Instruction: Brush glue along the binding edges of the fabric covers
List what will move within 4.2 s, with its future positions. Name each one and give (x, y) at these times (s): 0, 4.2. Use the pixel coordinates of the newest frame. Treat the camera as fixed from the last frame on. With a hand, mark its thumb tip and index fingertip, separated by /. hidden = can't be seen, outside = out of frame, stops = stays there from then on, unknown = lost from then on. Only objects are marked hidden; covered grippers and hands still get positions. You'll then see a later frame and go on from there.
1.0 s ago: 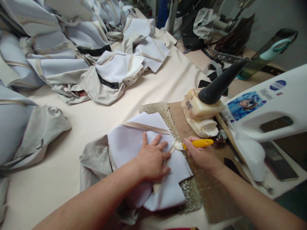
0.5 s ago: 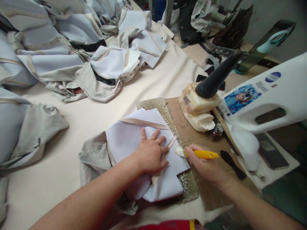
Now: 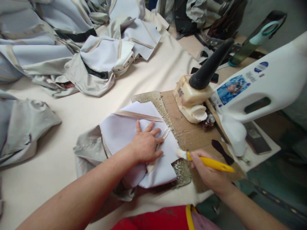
yellow-handled glue brush: (204, 161) (113, 66)
white fabric cover with beige binding and grey lining: (130, 147) outside
white fabric cover with beige binding and grey lining: (98, 63) (89, 68)
right hand: (193, 154)/(194, 163) (115, 70)/(113, 69)

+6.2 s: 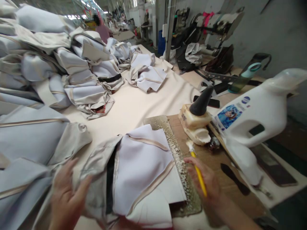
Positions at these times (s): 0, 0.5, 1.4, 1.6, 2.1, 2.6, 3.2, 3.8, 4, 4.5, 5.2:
yellow-handled glue brush: (197, 168) (218, 133) (233, 152) (222, 151) (221, 153) (173, 127) (171, 129) (182, 142) (182, 141) (179, 147) (193, 175)
white fabric cover with beige binding and grey lining: (134, 179) (135, 172) (134, 173) (134, 174) (137, 177) (139, 174) (138, 173) (138, 174) (138, 175) (138, 174) (135, 171)
left hand: (91, 174)/(83, 159) (161, 159)/(161, 147) stops
right hand: (189, 169)/(186, 161) (210, 130)/(210, 135) (219, 146)/(218, 150) (214, 148)/(211, 143) (208, 150)/(206, 148) (167, 126)/(167, 129) (164, 128)/(165, 132) (172, 141)/(173, 146) (173, 141)/(175, 146) (172, 148)/(174, 154) (182, 168)/(184, 175)

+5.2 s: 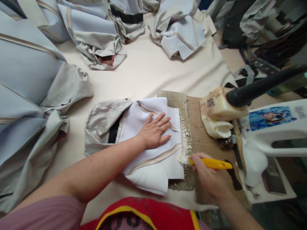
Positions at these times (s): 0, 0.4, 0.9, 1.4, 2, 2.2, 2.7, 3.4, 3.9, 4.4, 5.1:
yellow-handled glue brush: (205, 163) (202, 180) (206, 199) (221, 204) (265, 200) (274, 194) (239, 130) (198, 107) (196, 98) (199, 104) (200, 113)
white fabric cover with beige binding and grey lining: (137, 139) (136, 138) (137, 137) (138, 144) (135, 93) (158, 49) (149, 134) (145, 130) stops
right hand: (194, 153)/(191, 159) (191, 171)/(189, 179) (195, 185)/(192, 192) (207, 191)/(201, 189) (253, 184)/(239, 179) (263, 180)/(249, 176) (231, 122)/(220, 125) (190, 103)/(191, 111) (189, 95)/(188, 102) (193, 103)/(193, 110) (193, 110)/(192, 117)

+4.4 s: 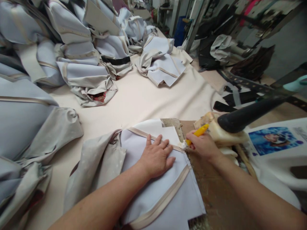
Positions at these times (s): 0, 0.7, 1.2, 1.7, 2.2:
yellow-handled glue brush: (195, 135) (198, 146) (204, 152) (216, 169) (225, 206)
left hand: (175, 159)/(174, 148) (175, 159)/(174, 148) (186, 189)/(185, 178) (184, 187)/(183, 179) (183, 188)/(182, 179)
right hand: (188, 134)/(190, 142) (190, 144)/(191, 152) (197, 148)/(196, 156) (205, 162)/(202, 169) (211, 195)/(212, 209)

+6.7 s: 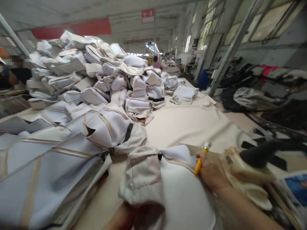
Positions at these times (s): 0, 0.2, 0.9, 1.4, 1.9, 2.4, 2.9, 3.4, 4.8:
yellow-handled glue brush: (201, 159) (206, 168) (209, 176) (231, 182) (229, 200) (231, 200) (283, 197) (306, 210) hidden
white fabric cover with beige binding and grey lining: (166, 188) (173, 211) (174, 204) (171, 202) (170, 202) (172, 200) (165, 192) (167, 184) (169, 190)
left hand: (147, 201)/(151, 194) (150, 200)/(148, 194) (193, 198)/(196, 191) (204, 202)/(205, 191) (202, 200)/(203, 192) (202, 199)/(203, 192) outside outside/(193, 217) (196, 189)/(195, 177)
right hand: (199, 159)/(196, 157) (205, 173)/(200, 168) (202, 177)/(203, 174) (222, 171)/(218, 177) (218, 188)/(221, 203) (219, 188)/(220, 201) (273, 187)/(267, 192) (282, 199)/(278, 200) unknown

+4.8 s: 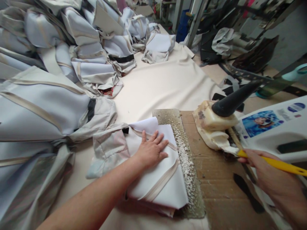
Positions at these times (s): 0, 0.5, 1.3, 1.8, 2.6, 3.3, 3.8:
yellow-handled glue brush: hidden (188, 127) (195, 146) (195, 154) (202, 158) (206, 198) (215, 226)
white fabric cover with beige binding and grey lining: (143, 163) (141, 163) (140, 162) (140, 162) (141, 159) stops
left hand: (169, 155)/(169, 142) (169, 154)/(169, 142) (170, 165)/(169, 152) (170, 165)/(169, 152) (174, 195)/(177, 177) (173, 193)/(176, 175) (172, 193)/(176, 175)

